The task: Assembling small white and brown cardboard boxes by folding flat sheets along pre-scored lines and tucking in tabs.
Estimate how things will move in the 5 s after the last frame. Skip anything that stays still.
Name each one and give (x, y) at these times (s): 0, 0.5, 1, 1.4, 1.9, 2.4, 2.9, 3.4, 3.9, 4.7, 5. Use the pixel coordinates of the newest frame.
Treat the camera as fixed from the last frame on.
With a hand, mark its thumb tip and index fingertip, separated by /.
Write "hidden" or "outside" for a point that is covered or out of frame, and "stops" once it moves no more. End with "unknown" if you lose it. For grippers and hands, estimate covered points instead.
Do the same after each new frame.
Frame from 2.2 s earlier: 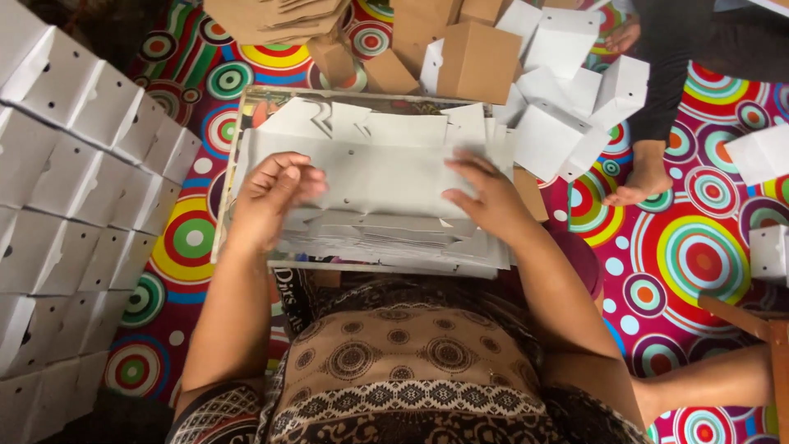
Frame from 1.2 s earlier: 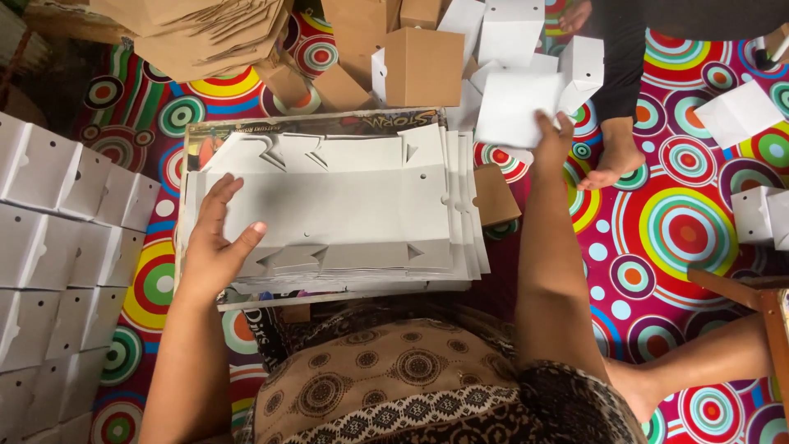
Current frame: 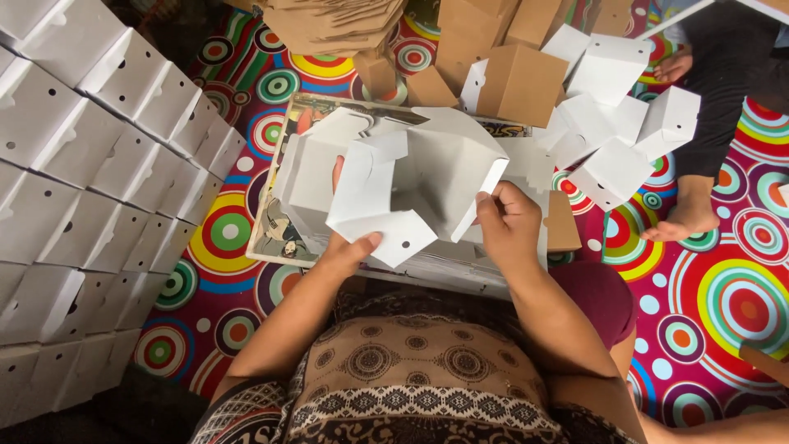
white cardboard box: (413, 185) (379, 168) (389, 154) (387, 160) (384, 158) (393, 139) (398, 166) (396, 169) (387, 178) (361, 183) (361, 183)
white cardboard box: (611, 173) (611, 173) (611, 173) (611, 173) (611, 173) (611, 173) (611, 173) (611, 173) (611, 173) (611, 173) (625, 160)
left hand: (380, 225)/(374, 172) (371, 199)/(342, 175) (336, 186)/(356, 172) (318, 191)/(351, 178) (346, 217)/(355, 186) (426, 247)/(328, 195) (396, 224)/(400, 219) (397, 211)/(396, 213) (370, 201)/(367, 190) (377, 238)/(365, 178) (367, 250)/(358, 183)
right hand: (477, 193)/(473, 211) (420, 212)/(426, 215) (423, 204)/(434, 190) (443, 200)/(453, 204) (421, 211)/(434, 214) (412, 188)/(403, 171) (424, 214)/(426, 219) (442, 226)/(441, 210) (498, 224)/(490, 222) (592, 180)/(600, 168) (607, 182)/(614, 170)

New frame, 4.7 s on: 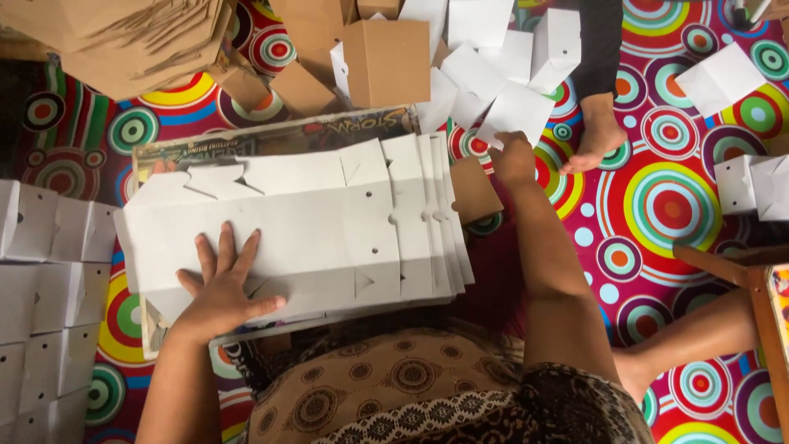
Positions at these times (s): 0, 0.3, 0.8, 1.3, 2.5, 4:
white cardboard box: (515, 117) (517, 119) (558, 91) (320, 242) (274, 220) (280, 213)
left hand: (287, 295)/(256, 235) (284, 307)/(254, 240) (272, 290)/(231, 228) (337, 303)/(238, 209) (185, 280)/(241, 242) (290, 266)/(293, 264)
right hand: (491, 150)/(494, 136) (508, 144)/(512, 130) (586, 116)/(583, 111) (377, 248)/(368, 260) (348, 256)/(356, 259) (347, 256)/(330, 260)

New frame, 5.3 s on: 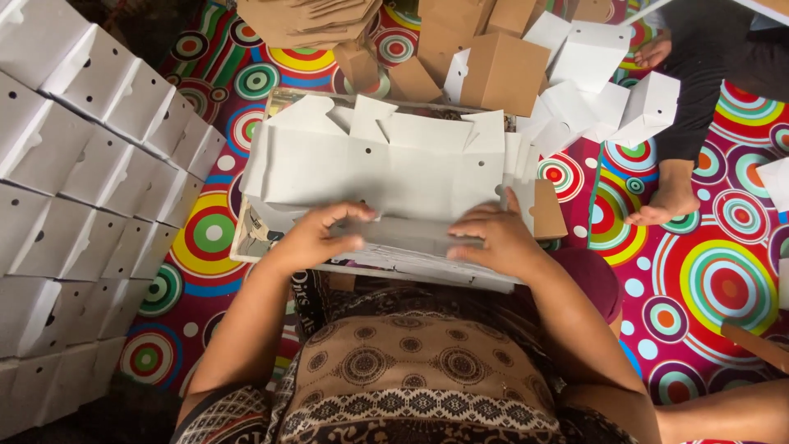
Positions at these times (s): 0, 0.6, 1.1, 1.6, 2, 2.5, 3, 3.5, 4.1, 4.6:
white cardboard box: (382, 179) (407, 166) (321, 174) (321, 174) (321, 174) (321, 174) (321, 174) (321, 174) (321, 174) hidden
white cardboard box: (566, 112) (566, 112) (578, 100) (627, 84) (437, 197) (418, 207) (398, 175) (420, 162) (412, 157) (393, 157)
left hand: (364, 240)/(370, 221) (342, 223)/(324, 162) (328, 207)/(318, 167) (320, 188)/(308, 163) (409, 255)/(371, 144) (405, 245)/(358, 157) (382, 202)/(352, 166) (351, 199)/(381, 180) (351, 218)/(368, 186) (370, 223)/(344, 180)
right hand: (450, 252)/(452, 232) (467, 226)/(474, 164) (564, 129)/(610, 105) (659, 108)/(628, 119) (506, 182)/(468, 186) (476, 215)/(465, 211) (441, 226)/(451, 219) (447, 221)/(450, 209) (430, 216)/(443, 222) (465, 205)/(476, 213)

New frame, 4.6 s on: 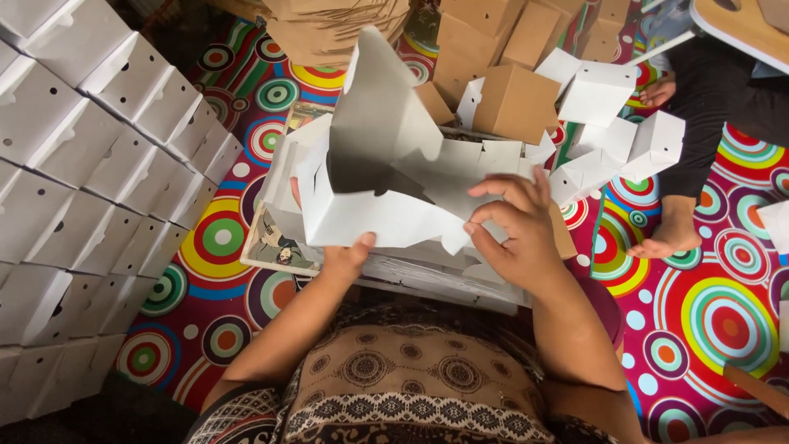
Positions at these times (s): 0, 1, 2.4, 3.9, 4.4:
white cardboard box: (401, 173) (399, 176) (424, 160) stops
white cardboard box: (581, 176) (581, 176) (619, 155) (401, 175) (422, 194)
left hand: (375, 233)/(353, 191) (394, 223)/(393, 228) (364, 241)/(347, 189) (418, 212)/(344, 152) (435, 234)/(406, 233)
right hand: (465, 221)/(475, 228) (456, 220)/(452, 222) (579, 157)/(629, 160) (468, 211)/(465, 189) (450, 269)/(473, 190)

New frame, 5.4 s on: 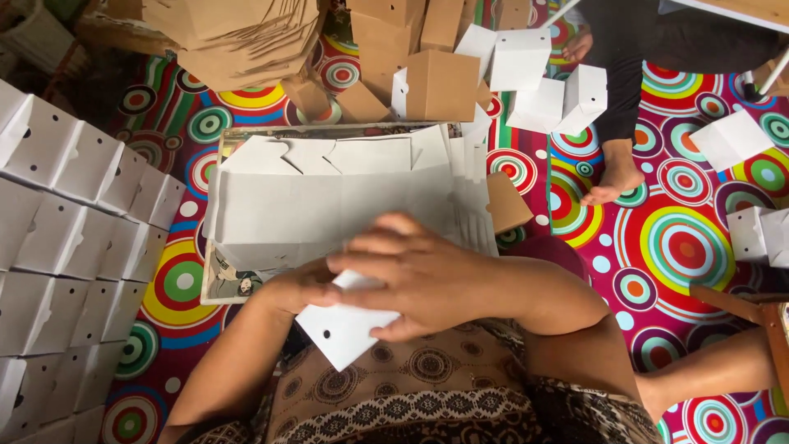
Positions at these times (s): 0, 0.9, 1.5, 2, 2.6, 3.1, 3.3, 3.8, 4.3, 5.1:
white cardboard box: (349, 314) (325, 244) (318, 256) (324, 205) (315, 206) (270, 198) (308, 156) (341, 194) (352, 191) (352, 199)
left hand: (333, 302)/(372, 268) (340, 270)/(291, 188) (317, 251)/(304, 206) (254, 220)/(298, 205) (263, 236)/(302, 220) (393, 272)/(282, 230) (375, 298)/(356, 275) (330, 235)/(335, 243) (335, 237)/(329, 245) (283, 272)/(273, 233)
right hand: (381, 331)/(335, 298) (381, 238)/(357, 216) (378, 238)/(367, 233) (369, 254)/(374, 245) (358, 257)/(369, 257) (339, 231)/(324, 207) (348, 217)/(344, 224) (381, 228)/(377, 238) (404, 232)/(398, 236) (450, 254)/(438, 201)

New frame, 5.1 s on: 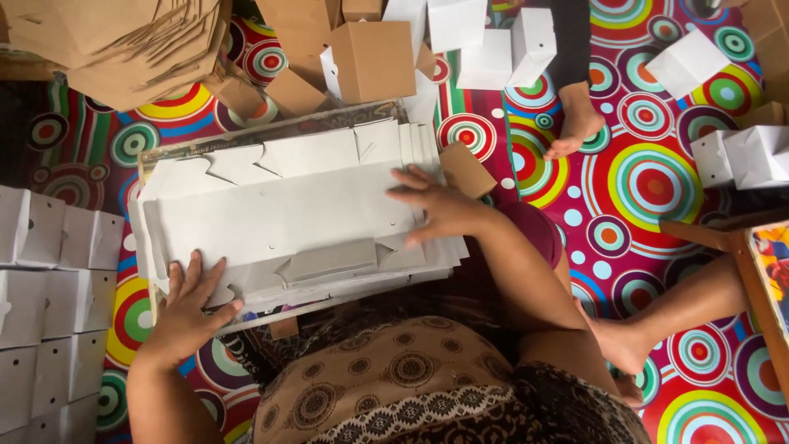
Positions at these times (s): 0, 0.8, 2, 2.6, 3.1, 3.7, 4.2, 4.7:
white cardboard box: (284, 222) (86, 307) stops
white cardboard box: (422, 99) hidden (258, 227) (285, 232) (288, 236) (281, 235) (299, 219) (256, 197)
left hand: (242, 303)/(224, 262) (225, 312)/(223, 277) (201, 272)/(242, 231) (238, 272)/(274, 244) (240, 270)/(274, 245) (226, 277)/(262, 245) (204, 279)/(268, 250) (191, 285)/(256, 248)
right hand: (412, 247)/(390, 194) (429, 108)/(422, 86) (323, 279)/(299, 258) (318, 224)/(311, 228) (311, 244)/(302, 256) (323, 225)/(322, 221) (318, 217)/(321, 227) (326, 243)/(333, 238)

